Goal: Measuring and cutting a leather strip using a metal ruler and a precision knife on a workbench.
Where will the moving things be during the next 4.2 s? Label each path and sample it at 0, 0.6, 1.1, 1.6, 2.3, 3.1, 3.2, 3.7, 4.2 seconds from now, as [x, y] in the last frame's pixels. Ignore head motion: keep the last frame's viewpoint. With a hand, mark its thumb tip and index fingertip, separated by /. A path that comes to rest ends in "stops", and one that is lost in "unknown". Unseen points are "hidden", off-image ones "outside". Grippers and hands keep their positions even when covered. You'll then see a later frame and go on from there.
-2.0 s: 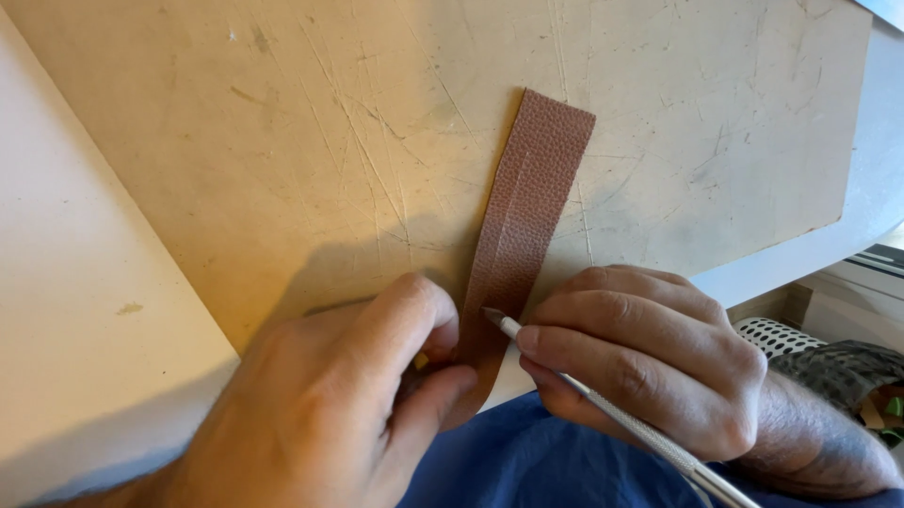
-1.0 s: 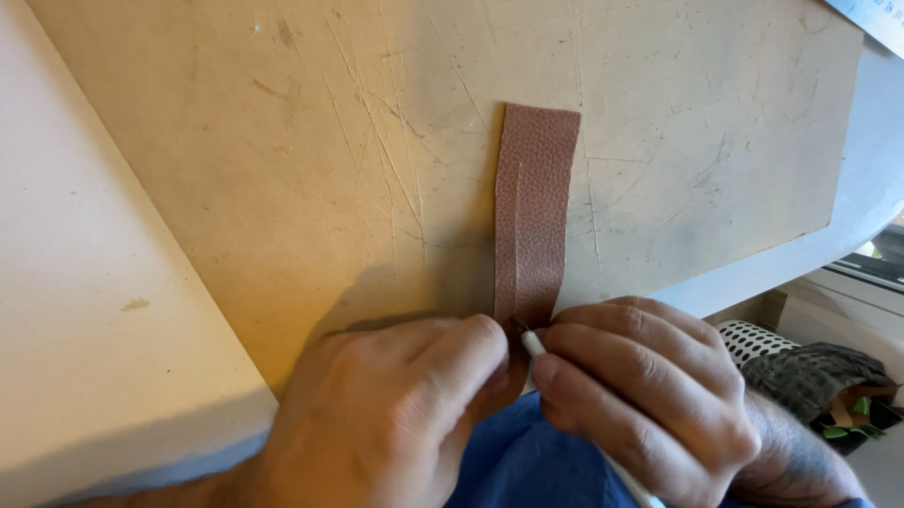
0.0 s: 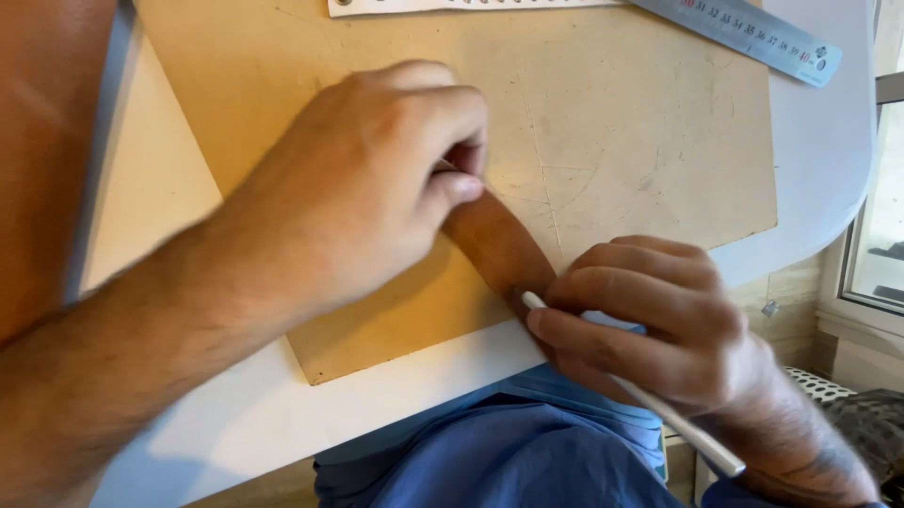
narrow brown leather strip: [497, 243] [411, 267] [257, 284] [244, 274] [240, 267] [245, 270] stops
silver precision knife: [636, 391] [732, 387] [388, 276] [356, 288] [354, 304] [360, 299] [357, 301] [355, 294] [360, 281]
left hand: [468, 183]/[460, 180] [284, 273]/[274, 231] [238, 287]/[199, 222] [233, 282]/[194, 215] [224, 279]/[195, 228] [225, 275]/[217, 245] [224, 275]/[216, 246] [201, 276]/[222, 249] [203, 271]/[221, 250]
right hand: [538, 337]/[542, 316] [633, 376]/[621, 335] [270, 319]/[288, 303] [260, 303]/[282, 284] [269, 301]/[273, 281] [276, 301]/[280, 281] [275, 299]/[274, 282] [270, 299]/[271, 281] [277, 291]/[286, 276]

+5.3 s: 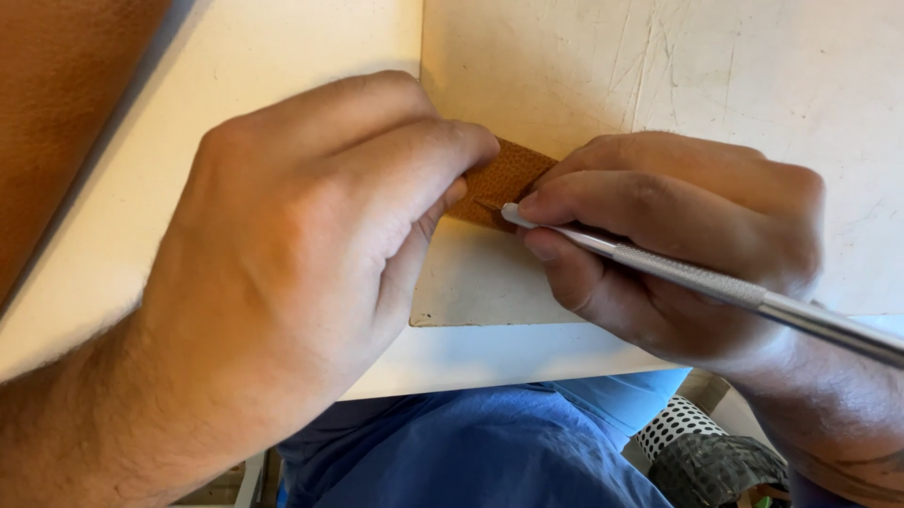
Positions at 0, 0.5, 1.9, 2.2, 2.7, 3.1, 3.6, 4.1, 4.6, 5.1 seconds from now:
narrow brown leather strip: [503, 181] [507, 182] [518, 193] [524, 194] [530, 196] [537, 194] [574, 225] [557, 219] [575, 229] [573, 232]
silver precision knife: [699, 279] [695, 287] [690, 299] [696, 301] [729, 306] [759, 316] [754, 352] [705, 316] [790, 280] [798, 300]
left hand: [448, 175]/[493, 155] [454, 186]/[499, 167] [453, 194]/[499, 162] [456, 191]/[500, 158] [450, 205]/[494, 166] [452, 173]/[500, 132] [531, 212]/[565, 144] [550, 209]/[581, 155] [546, 205]/[577, 162] [542, 202]/[570, 166]
right hand: [526, 236]/[522, 207] [537, 248]/[538, 216] [544, 255]/[549, 227] [549, 254]/[554, 221] [571, 258]/[582, 229] [580, 256]/[585, 237] [616, 315]/[606, 282] [602, 316]/[595, 276] [647, 297]/[606, 254] [642, 295]/[601, 264]

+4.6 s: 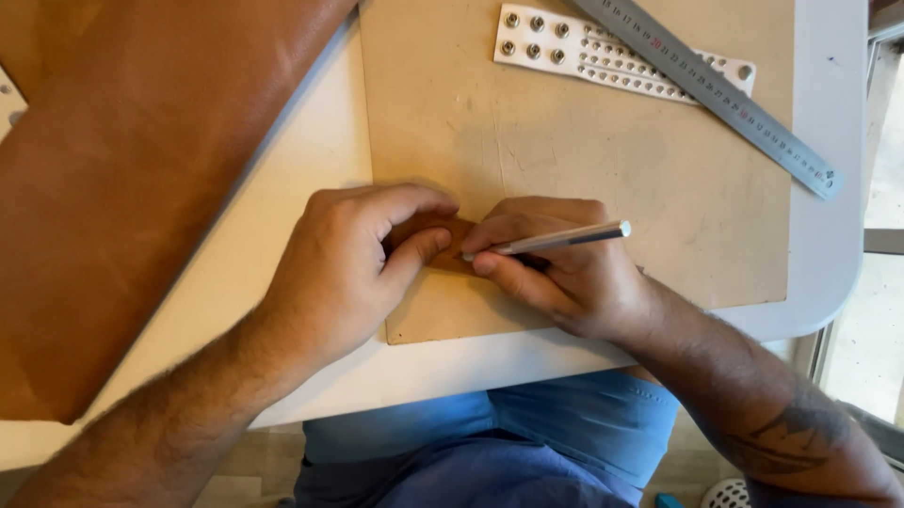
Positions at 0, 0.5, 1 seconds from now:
silver precision knife: [548, 241] [557, 251] [564, 253]

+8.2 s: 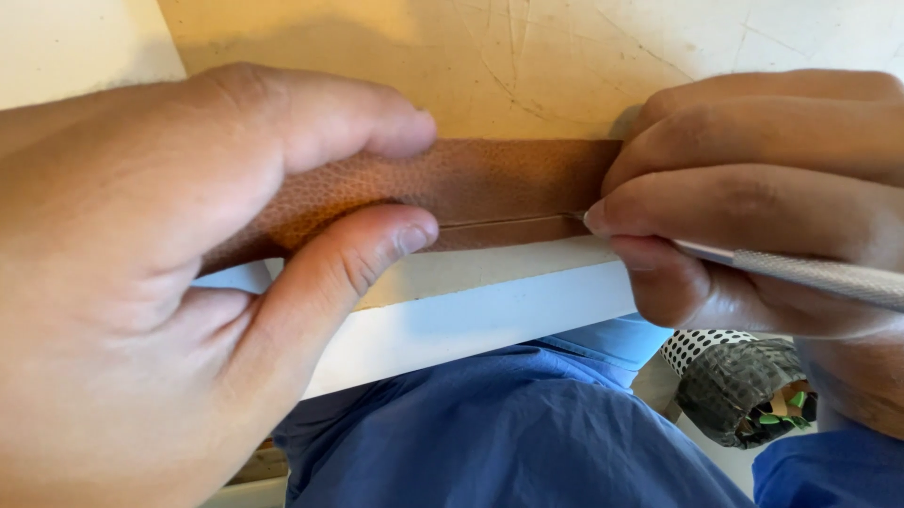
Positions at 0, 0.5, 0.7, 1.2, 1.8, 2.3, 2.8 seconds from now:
narrow brown leather strip: [445, 190] [450, 194] [452, 196] [458, 200] [543, 191] [808, 216] [715, 180]
silver precision knife: [770, 264] [882, 211] [864, 140] [793, 261] [875, 305] [805, 461] outside
right hand: [620, 265]/[595, 213] [829, 187]/[866, 198] [803, 177]/[729, 175] [651, 256]/[723, 206] [741, 255]/[822, 238] [706, 417]/[786, 413] outside/[853, 389]

